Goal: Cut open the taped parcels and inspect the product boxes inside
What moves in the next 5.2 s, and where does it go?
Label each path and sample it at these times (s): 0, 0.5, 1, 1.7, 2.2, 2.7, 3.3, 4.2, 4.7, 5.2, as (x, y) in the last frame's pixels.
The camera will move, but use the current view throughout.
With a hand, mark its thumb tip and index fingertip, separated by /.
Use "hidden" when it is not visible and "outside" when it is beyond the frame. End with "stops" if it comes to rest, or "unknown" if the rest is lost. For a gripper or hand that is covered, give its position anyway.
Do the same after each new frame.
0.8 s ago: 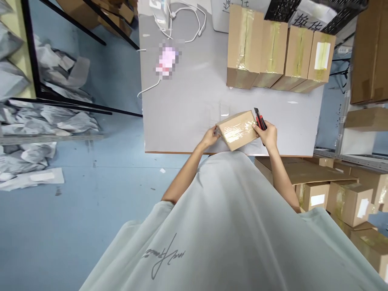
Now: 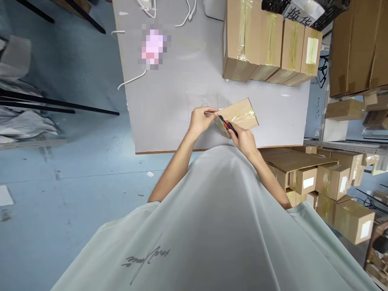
small taped cardboard parcel: (238, 116) (238, 116) (238, 118) (240, 118) (239, 121) (240, 125) (239, 117) (238, 119) (238, 120) (219, 127)
red and black utility knife: (229, 127) (223, 122) (228, 132) (225, 124) (226, 129) (228, 135) (260, 126) (258, 118) (259, 126) (243, 120)
left hand: (219, 114)/(219, 112) (219, 113)/(219, 112) (217, 114)/(218, 113) (221, 113)/(220, 111) (219, 115)/(219, 113) (220, 117)/(220, 116) (249, 126)/(251, 115) (248, 134)/(252, 117) (246, 135)/(251, 119) (217, 140)/(210, 125)
right hand: (231, 130)/(228, 122) (228, 133)/(230, 124) (235, 138)/(232, 134) (232, 135)/(227, 122) (231, 142)/(227, 128) (235, 149)/(230, 136) (260, 133)/(261, 119) (261, 130)/(258, 114) (263, 138)/(261, 124) (241, 121)/(241, 126)

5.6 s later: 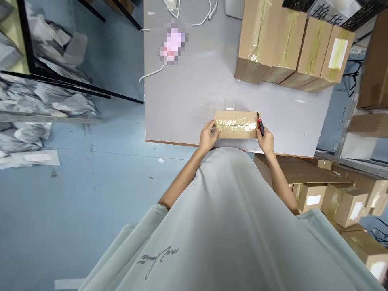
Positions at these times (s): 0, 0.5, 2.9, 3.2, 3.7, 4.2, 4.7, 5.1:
small taped cardboard parcel: (236, 124) (238, 123) (245, 125) (246, 122) (246, 122) (245, 120) (246, 124) (245, 124)
red and black utility knife: (261, 125) (227, 128) (269, 119) (266, 119) (232, 130) (226, 121) (228, 127) (229, 133)
left hand: (221, 127)/(218, 119) (222, 128)/(219, 114) (230, 120)/(229, 117) (228, 113)/(228, 110) (230, 112)/(230, 110) (227, 111)/(228, 109) (227, 113)/(229, 112) (227, 112)/(229, 113)
right hand: (259, 129)/(259, 127) (232, 130)/(228, 124) (261, 122)/(263, 127) (263, 121)/(267, 118) (236, 136)/(236, 123) (231, 133)/(233, 121) (234, 142)/(233, 128) (233, 146)/(232, 134)

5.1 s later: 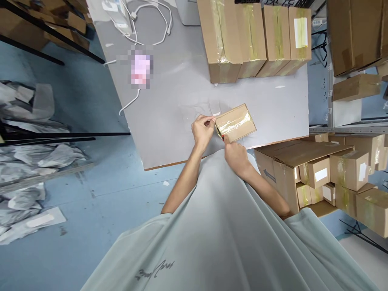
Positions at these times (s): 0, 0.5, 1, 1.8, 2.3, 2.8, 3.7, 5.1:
small taped cardboard parcel: (235, 124) (237, 122) (236, 117) (238, 120) (240, 119) (241, 118) (217, 121) (228, 121)
red and black utility knife: (222, 137) (261, 132) (265, 115) (268, 122) (267, 126) (271, 122) (272, 127) (272, 127)
left hand: (214, 118)/(216, 117) (234, 123)/(230, 112) (247, 134)/(247, 116) (250, 136)/(250, 121) (249, 135)/(249, 119) (237, 137)/(222, 115) (197, 130)/(185, 123) (223, 141)/(228, 131)
right hand: (230, 148)/(226, 137) (255, 139)/(254, 126) (255, 125)/(254, 113) (260, 137)/(260, 118) (261, 139)/(261, 127) (266, 127)/(267, 123) (236, 115)/(234, 121) (235, 118)/(234, 102)

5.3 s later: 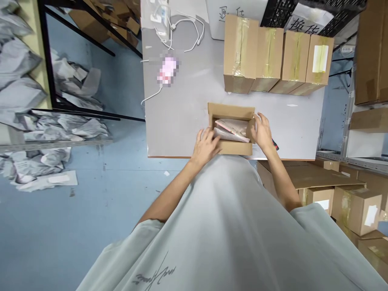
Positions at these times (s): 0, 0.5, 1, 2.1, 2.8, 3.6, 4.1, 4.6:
small taped cardboard parcel: (232, 130) (230, 132) (227, 134) (225, 157) stops
flat cream product box with fruit print: (231, 129) (225, 127) (227, 123) (236, 125) (237, 109) (242, 111) (224, 109) (233, 115)
left hand: (219, 147)/(221, 136) (219, 144)/(222, 132) (218, 142)/(220, 131) (222, 114)/(234, 121) (227, 131)/(229, 132) (217, 130)/(218, 116) (216, 124)/(220, 119) (221, 129)/(217, 111)
right hand: (253, 126)/(252, 113) (230, 132)/(232, 130) (236, 129)/(235, 130) (243, 134)/(240, 123) (247, 120)/(246, 115) (247, 121)/(243, 115) (236, 120)/(243, 103) (246, 118)/(239, 117)

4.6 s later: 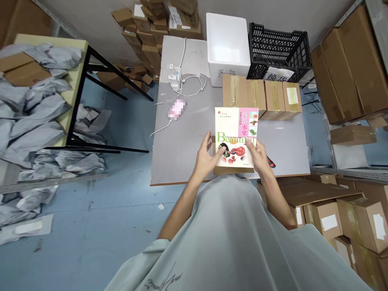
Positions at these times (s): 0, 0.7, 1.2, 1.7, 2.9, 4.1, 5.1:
flat cream product box with fruit print: (236, 137) (225, 132) (239, 133) (234, 135) (227, 136) (231, 135) (237, 154)
left hand: (227, 148)/(222, 136) (228, 145)/(228, 146) (221, 147)/(218, 133) (226, 144)/(228, 141) (226, 147)/(224, 150) (234, 153)/(232, 147) (222, 147)/(215, 151)
right hand: (245, 138)/(239, 138) (236, 143)/(239, 131) (247, 139)/(240, 139) (244, 140)/(244, 134) (243, 142)/(241, 133) (232, 150)/(234, 137) (244, 152)/(243, 144)

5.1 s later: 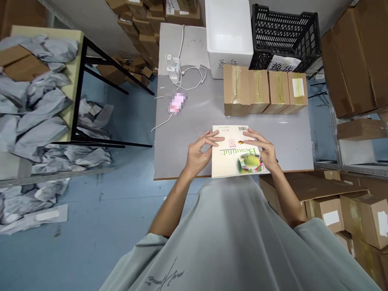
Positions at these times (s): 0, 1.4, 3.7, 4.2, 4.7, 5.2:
flat cream product box with fruit print: (238, 151) (229, 98) hidden hidden (224, 43) (224, 43)
left hand: (222, 144)/(215, 148) (218, 89)/(215, 85) unknown
right hand: (245, 149)/(244, 141) (240, 88)/(239, 83) (44, 230)/(60, 224) (159, 180)/(169, 180) (250, 147)/(251, 146) (283, 99)/(296, 96)

